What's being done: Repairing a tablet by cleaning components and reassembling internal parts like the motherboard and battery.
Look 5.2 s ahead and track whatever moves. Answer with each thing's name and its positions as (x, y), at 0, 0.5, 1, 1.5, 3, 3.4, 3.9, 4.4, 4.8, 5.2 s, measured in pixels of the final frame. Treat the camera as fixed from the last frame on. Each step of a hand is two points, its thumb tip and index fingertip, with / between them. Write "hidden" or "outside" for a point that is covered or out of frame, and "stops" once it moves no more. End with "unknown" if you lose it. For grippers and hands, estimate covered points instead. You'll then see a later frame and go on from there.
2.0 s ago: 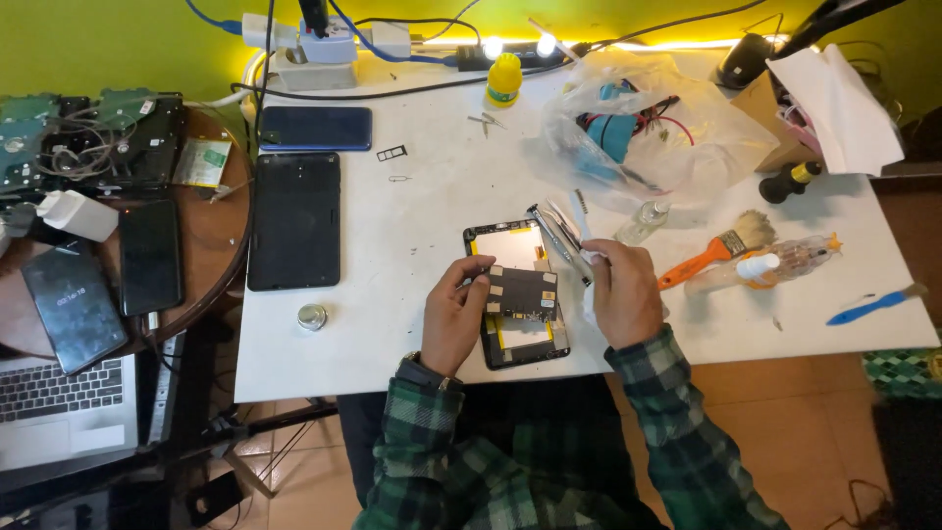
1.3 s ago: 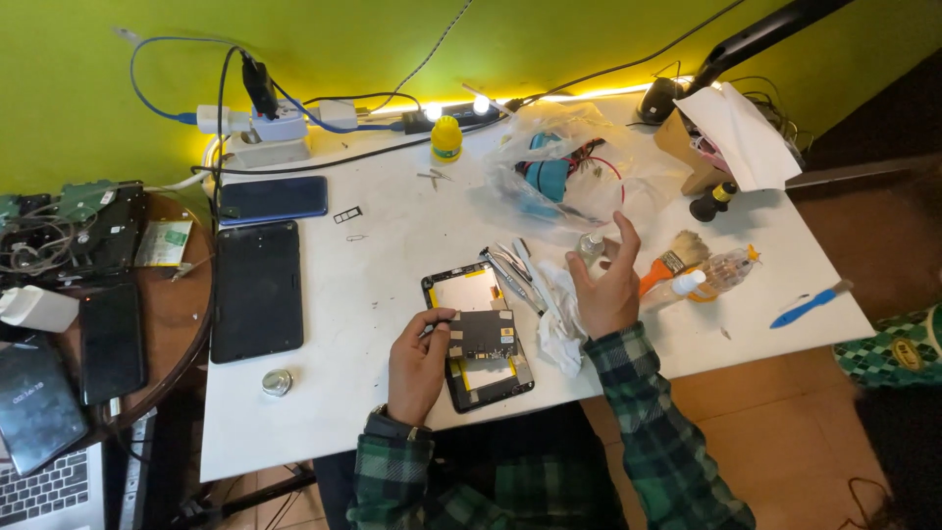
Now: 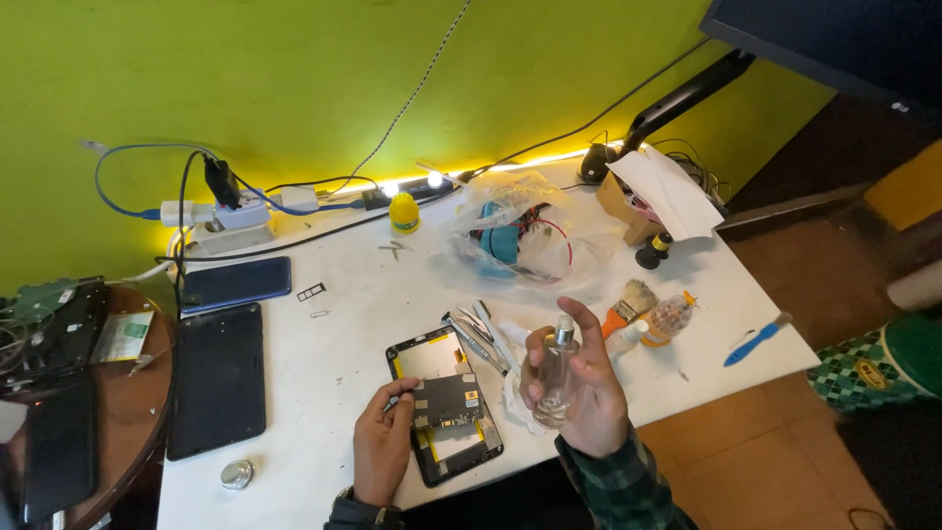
black tablet motherboard: (447, 400) (444, 403) (441, 399) (443, 383) (443, 381) (443, 381) (438, 385) stops
small clear glass spray bottle: (555, 375) (509, 427) (495, 433) (496, 409) (485, 405) (498, 397) (491, 410) (504, 405) (508, 404) (513, 363)
right hand: (572, 360)/(560, 308) (504, 437)/(493, 397) (481, 442)/(475, 408) (482, 410)/(487, 374) (471, 403)/(476, 374) (482, 396)/(487, 367) (476, 413)/(476, 379) (491, 405)/(493, 377) (496, 405)/(497, 376) (509, 352)/(541, 321)

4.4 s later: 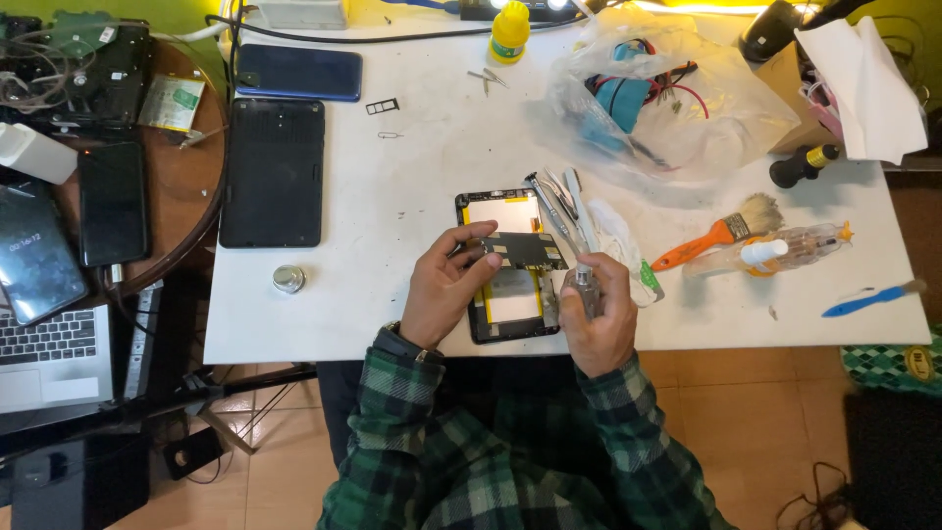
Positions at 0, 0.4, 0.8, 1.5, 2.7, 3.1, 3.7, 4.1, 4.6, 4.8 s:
black tablet motherboard: (523, 250) (523, 251) (520, 253) (524, 258) (502, 254) (499, 253) (504, 250) (494, 253) (519, 257) (520, 257)
small clear glass spray bottle: (584, 291) (588, 292) (617, 250) (645, 190) stops
crumpled white tissue: (620, 250) (620, 250) (620, 250) (620, 250) (524, 247) (521, 252) (520, 262) (510, 260) (623, 276) (588, 257)
left hand: (502, 262)/(492, 230) (500, 259)/(490, 228) (496, 262)/(494, 229) (490, 267)/(498, 230) (478, 260)/(489, 226) stops
right hand: (571, 288)/(582, 259) (575, 289)/(586, 260) (619, 237)/(671, 211) (631, 200)/(687, 175) (529, 256)/(523, 236) (522, 273)/(509, 236) (513, 278)/(524, 237) (515, 287)/(502, 242) (660, 245)/(628, 245) (582, 253)/(580, 235)

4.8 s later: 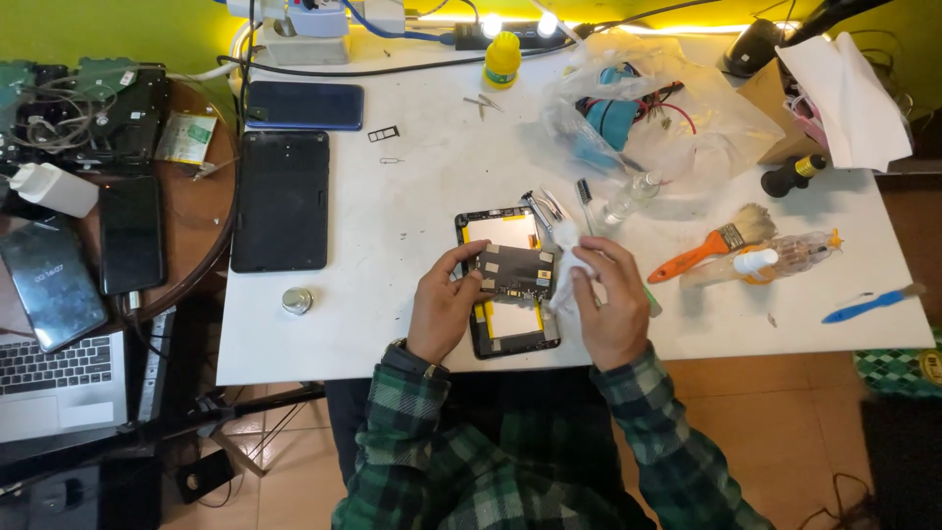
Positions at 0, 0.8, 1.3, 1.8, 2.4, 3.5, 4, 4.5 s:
crumpled white tissue: (571, 271) (530, 269) (579, 260) (513, 263) (535, 263) (614, 263) (637, 276) (665, 291)
left hand: (478, 277)/(485, 243) (475, 275)/(482, 240) (477, 275)/(483, 242) (475, 275)/(481, 241) (476, 276)/(484, 243) (470, 277)/(490, 247) (505, 290)/(497, 251) (494, 276)/(495, 257)
right hand: (576, 267)/(574, 249) (538, 293)/(526, 288) (613, 261)/(610, 242) (534, 287)/(527, 282) (565, 274)/(557, 269) (615, 255)/(625, 240) (586, 240)/(586, 220) (587, 227)/(584, 222)

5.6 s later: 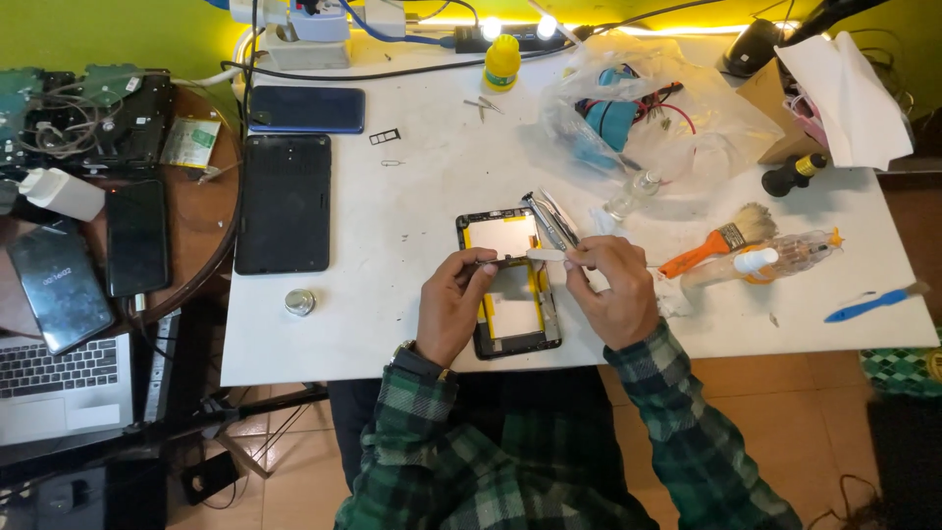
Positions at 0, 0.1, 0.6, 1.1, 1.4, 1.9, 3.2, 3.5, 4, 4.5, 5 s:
white toothbrush: (561, 256) (568, 254) (569, 256) (554, 259) (565, 257) (547, 260) (564, 252) (567, 251) (588, 260) (555, 301) (551, 299)
right hand: (571, 260)/(570, 260) (582, 257)/(580, 256) (586, 259)/(582, 260) (565, 265)/(563, 266) (576, 262)/(574, 262) (559, 266)/(555, 265) (559, 247)/(580, 255) (561, 244)/(582, 253) (597, 260)/(594, 251) (560, 285)/(555, 272) (553, 289)/(548, 275)

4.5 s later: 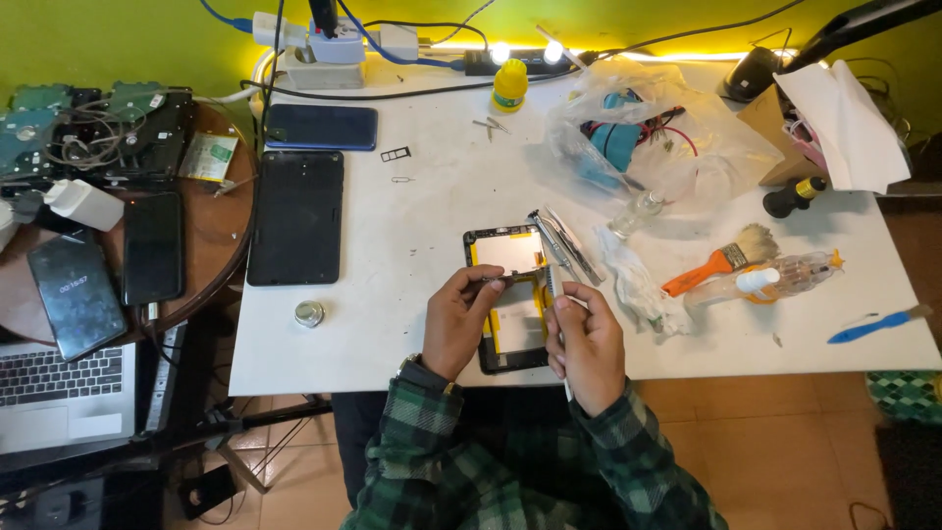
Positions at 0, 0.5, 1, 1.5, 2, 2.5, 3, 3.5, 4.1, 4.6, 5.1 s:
white toothbrush: (561, 317) (556, 315) (556, 314) (561, 310) (557, 315) (568, 313) (560, 309) (558, 303) (558, 296) (577, 248) hidden
crumpled white tissue: (642, 284) (642, 284) (642, 284) (642, 284) (642, 284) (642, 284) (642, 284) (642, 284) (642, 284) (620, 260) (630, 264)
left hand: (498, 282)/(501, 269) (499, 286)/(501, 273) (501, 288)/(502, 273) (501, 286)/(501, 274) (501, 286)/(500, 275) (500, 287)/(501, 276) (500, 287)/(502, 276) (499, 285)/(500, 274) (489, 281)/(499, 267) (497, 288)/(503, 274) (486, 304)/(506, 306)
right hand: (566, 301)/(560, 288) (558, 304)/(553, 291) (554, 300)/(549, 291) (565, 298)/(557, 287) (561, 301)/(551, 291) (583, 298)/(577, 285) (564, 302)/(557, 291) (563, 296)/(559, 285) (564, 298)/(557, 284) (627, 273)/(632, 253) (648, 269)/(647, 253)

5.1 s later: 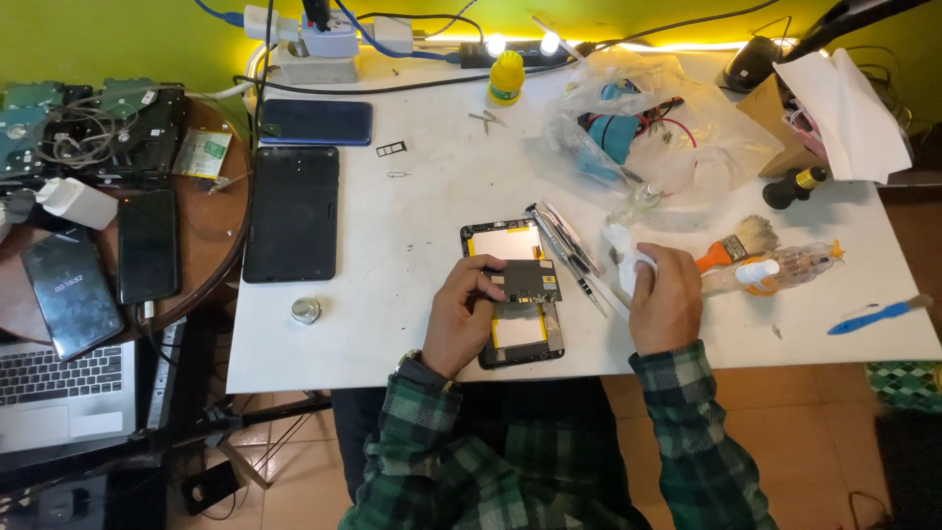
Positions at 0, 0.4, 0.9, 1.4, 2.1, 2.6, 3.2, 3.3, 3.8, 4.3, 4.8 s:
black tablet motherboard: (525, 281) (515, 277) (514, 280) (519, 277) (518, 283) (516, 286) (515, 261) (519, 255) (533, 229) (533, 231) (517, 239)
crumpled white tissue: (627, 258) (531, 283) (530, 286) (553, 279) (549, 280) (541, 290) (639, 246) (651, 256) stops
left hand: (483, 299)/(502, 301) (488, 294)/(502, 290) (488, 290)/(495, 288) (488, 295)/(497, 288) (493, 294)/(499, 296) (494, 295)/(499, 297) (481, 270)/(486, 260) (479, 262)/(484, 253) (472, 249)/(473, 230) (465, 251)/(475, 234) (473, 253)/(474, 240)
right hand: (646, 262)/(644, 246) (542, 304)/(539, 278) (540, 294)/(534, 290) (556, 298)/(547, 281) (553, 312)/(541, 288) (556, 307)/(533, 294) (604, 266)/(608, 250) (576, 266)/(578, 235) (572, 239)/(579, 213) (571, 240)/(576, 219) (551, 249)/(554, 217)

